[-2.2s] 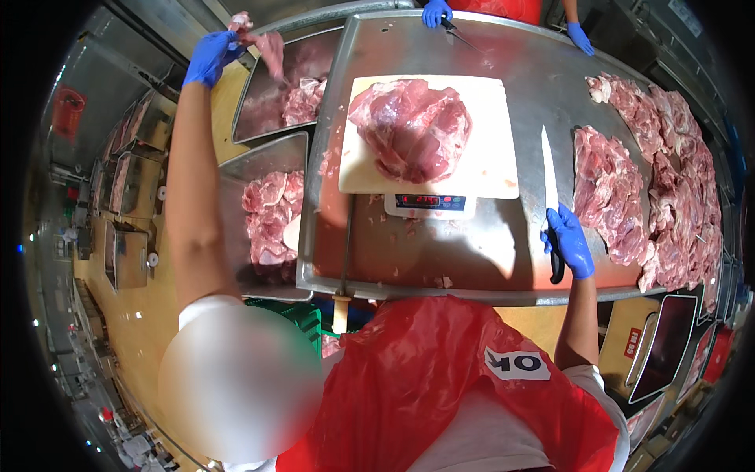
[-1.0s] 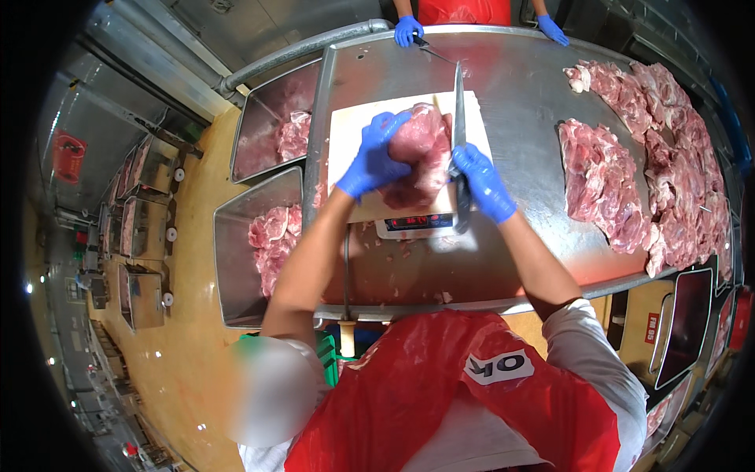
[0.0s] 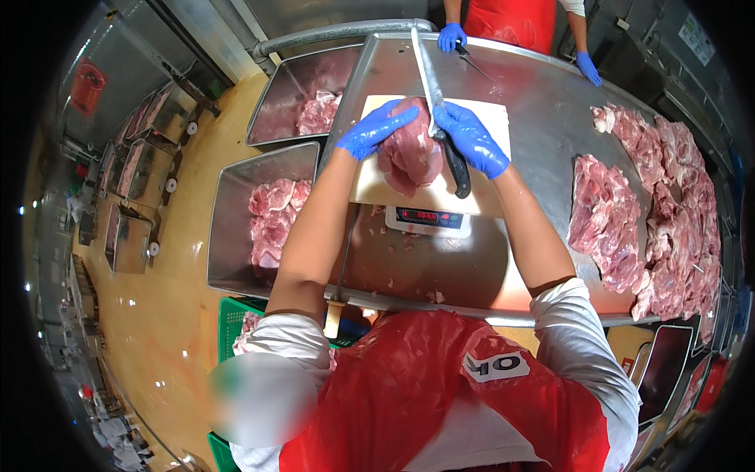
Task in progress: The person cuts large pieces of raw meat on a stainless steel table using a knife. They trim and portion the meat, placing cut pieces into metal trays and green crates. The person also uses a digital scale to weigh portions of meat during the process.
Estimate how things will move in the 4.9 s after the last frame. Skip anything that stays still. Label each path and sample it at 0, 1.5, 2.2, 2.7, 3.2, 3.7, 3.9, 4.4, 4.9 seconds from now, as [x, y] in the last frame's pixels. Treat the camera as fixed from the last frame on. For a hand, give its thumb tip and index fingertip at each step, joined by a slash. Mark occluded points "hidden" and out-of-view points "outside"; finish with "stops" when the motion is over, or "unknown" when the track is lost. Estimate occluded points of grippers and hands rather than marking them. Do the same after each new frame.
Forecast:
long knife with black handle: [438, 114] hidden [498, 204] [445, 187] [489, 210] [496, 231] [490, 230] [412, 147] [488, 240]
large cut of raw meat: [409, 147] [429, 146] [441, 145] stops
fatty meat trimming: hidden hidden hidden [427, 194] [381, 188] [292, 103] hidden hidden hidden
left hand: [417, 109]/[420, 106] [439, 129]/[431, 124] [432, 200]/[426, 183] [429, 204]/[427, 192] [386, 186]/[384, 181] [264, 109]/[279, 98] [278, 92]/[284, 87] [379, 173]/[383, 163] [406, 176]/[400, 173]
right hand: [435, 110]/[428, 119] [419, 186]/[419, 177] [511, 224]/[510, 214] [460, 204]/[460, 197] [506, 226]/[505, 217] [494, 245]/[501, 241] [488, 245]/[494, 239] [420, 169]/[422, 163] [494, 261]/[500, 251]

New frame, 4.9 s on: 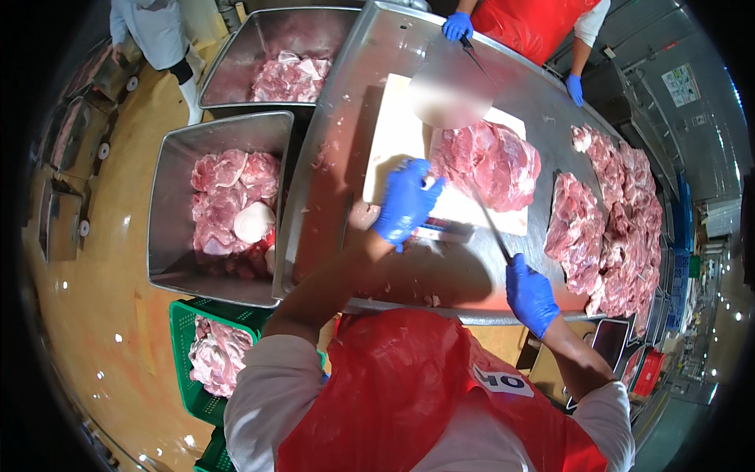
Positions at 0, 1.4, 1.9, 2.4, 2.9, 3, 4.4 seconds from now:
long knife with black handle: [506, 254] [527, 259] [544, 214] [524, 131] [511, 151] [518, 157] [459, 152]
large cut of raw meat: [486, 165] [486, 165] [492, 160] [479, 155] [481, 144] [489, 140] [455, 136]
left hand: [436, 180]/[430, 175] [358, 151]/[360, 144] [423, 89]/[428, 92] [434, 109]/[443, 107] [445, 121]/[437, 83] [471, 149]/[475, 117] [430, 107]/[429, 100]
right hand: [512, 275]/[516, 265] [522, 275]/[522, 271] [541, 211]/[534, 208] [522, 128]/[506, 125] [510, 146]/[496, 138] [518, 153]/[502, 142] [457, 157]/[457, 157]

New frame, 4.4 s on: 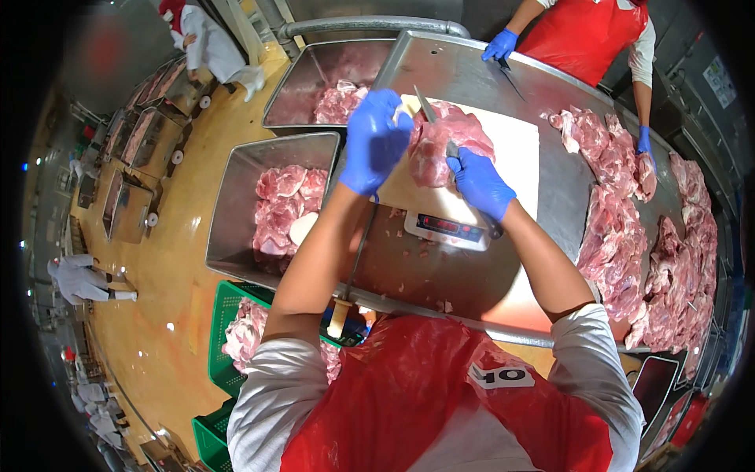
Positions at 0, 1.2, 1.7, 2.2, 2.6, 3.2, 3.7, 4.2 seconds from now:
long knife with black handle: [454, 156] [475, 213] [439, 232] [524, 224] [498, 215] [518, 108] [499, 151] [509, 190]
large cut of raw meat: [448, 142] [447, 161] [437, 168] [437, 168] [453, 167] [455, 140] [457, 155] [458, 178]
lean meat trimming: hidden [391, 163] [362, 158] hidden hidden hidden hidden hidden
left hand: [402, 114]/[399, 109] [375, 158]/[374, 154] [357, 165]/[354, 161] [245, 48]/[254, 47] [446, 128]/[445, 113] [454, 139]/[421, 111] [442, 145]/[441, 118] [429, 165]/[420, 144]
right hand: [450, 160]/[455, 161] [480, 236]/[485, 229] [448, 255]/[449, 247] [517, 228]/[513, 236] [503, 207]/[495, 207] [515, 99]/[506, 105] [495, 156]/[487, 158] [504, 197]/[498, 185]

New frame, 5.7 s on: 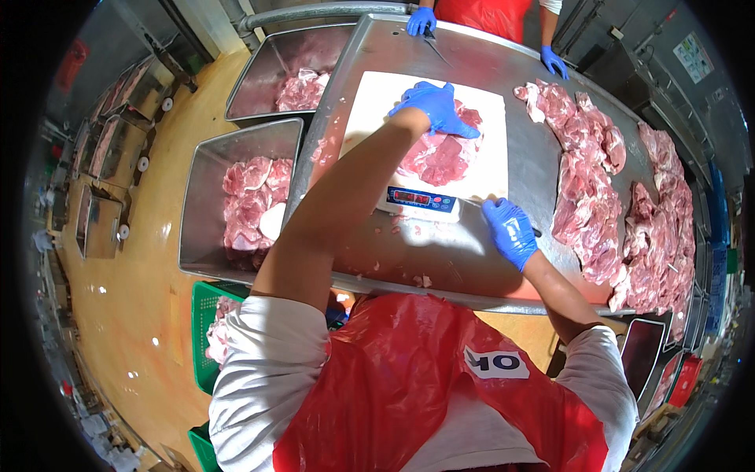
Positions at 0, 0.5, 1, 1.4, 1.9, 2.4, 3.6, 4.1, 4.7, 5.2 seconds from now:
long knife with black handle: [481, 204] [470, 185] [459, 182] [532, 217] [421, 163] [425, 169] [514, 190] [491, 169] [461, 146] [486, 133]
large cut of raw meat: [438, 139] [433, 141] [435, 136] [429, 126] [429, 126] [429, 126] [429, 126] [447, 140] [448, 131] [451, 138]
small meat trimming: hidden hidden hidden hidden [407, 164] [396, 176] [294, 34] hidden hidden hidden
left hand: [475, 139]/[443, 87] [468, 141]/[460, 110] [464, 143]/[466, 113] [450, 175]/[447, 156] [422, 185]/[419, 174] [393, 183]/[392, 178] [315, 44]/[313, 48] [428, 130]/[433, 107] [430, 126]/[418, 117] [449, 123]/[438, 123]
right hand: [494, 218]/[490, 209] [476, 200]/[469, 180] [469, 200]/[467, 187] [534, 231]/[536, 222] [435, 178]/[436, 170] [433, 185]/[439, 176] [503, 193]/[497, 195] [492, 158]/[485, 155] [461, 142]/[455, 151] [480, 124]/[474, 127]

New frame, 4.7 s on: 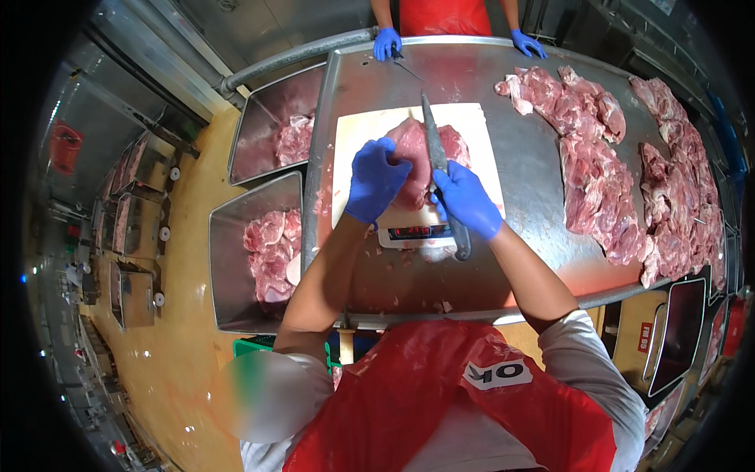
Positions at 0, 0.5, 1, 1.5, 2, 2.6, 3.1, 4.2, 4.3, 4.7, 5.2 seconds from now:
long knife with black handle: [441, 173] [466, 151] [427, 162] [443, 197] [453, 231] [450, 180] [447, 206] [432, 199] [478, 210] [490, 245] [435, 233]
large cut of raw meat: [425, 163] [433, 166] [394, 171] [423, 163] [418, 170] [405, 164] [412, 167] [415, 167] [417, 175] [408, 181] [408, 181]
long slice of meat: hidden hidden hidden hidden hidden [358, 150] [358, 138] [367, 144] [356, 161] [363, 143] [457, 126]
left hand: [406, 162]/[392, 157] [425, 152]/[415, 155] [404, 154]/[391, 158] [396, 149]/[388, 154] [379, 161]/[377, 167] [369, 149]/[366, 159] [369, 143]/[367, 152] [355, 138]/[358, 138] [346, 143]/[349, 144] [336, 107]/[338, 111] [412, 121]/[419, 101]
right hand: [440, 170]/[438, 179] [456, 144]/[452, 148] [421, 158]/[423, 170] [433, 199]/[436, 209] [447, 226]/[446, 236] [438, 178]/[442, 191] [426, 204]/[437, 214] [441, 209]/[450, 207] [475, 216]/[485, 215] [489, 241]/[498, 245] [427, 221]/[422, 224]

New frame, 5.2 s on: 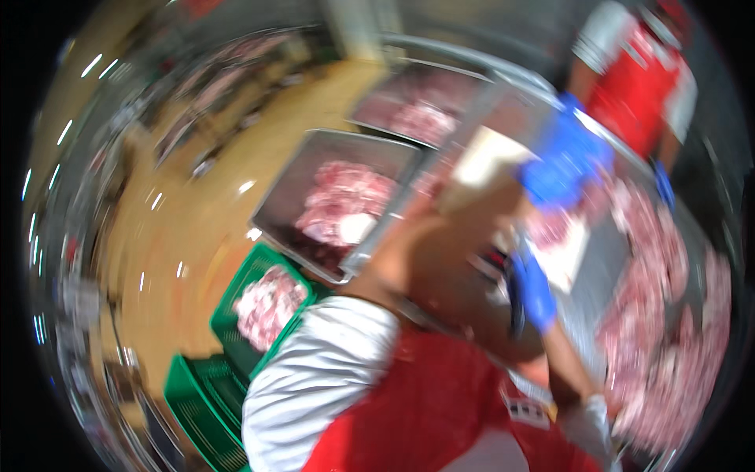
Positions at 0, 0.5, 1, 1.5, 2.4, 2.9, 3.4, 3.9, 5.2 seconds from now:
long knife with black handle: [517, 265] [501, 247] [593, 299] [606, 303] [571, 240] [553, 258] [571, 247] [524, 245] [558, 286]
large cut of raw meat: [554, 222] [554, 222] [554, 222] [554, 222] [535, 216] [530, 203] [530, 198] [540, 211] [539, 206]
long slice of meat: [596, 195] [661, 279] [491, 89] hidden hidden hidden hidden hidden hidden
left hand: [571, 171]/[583, 161] [592, 190]/[596, 191] [461, 20]/[461, 26] [437, 155]/[439, 162] [518, 217]/[533, 190] [521, 193]/[541, 175] [520, 200]/[539, 171] [537, 219]/[556, 187] [508, 242]/[513, 222]
right hand: [519, 252]/[511, 252] [509, 244]/[501, 242] [591, 290]/[586, 294] [606, 295]/[600, 298] [571, 234]/[563, 228] [551, 257]/[547, 248] [564, 253]/[558, 255] [526, 255]/[527, 249] [559, 303]/[562, 293]

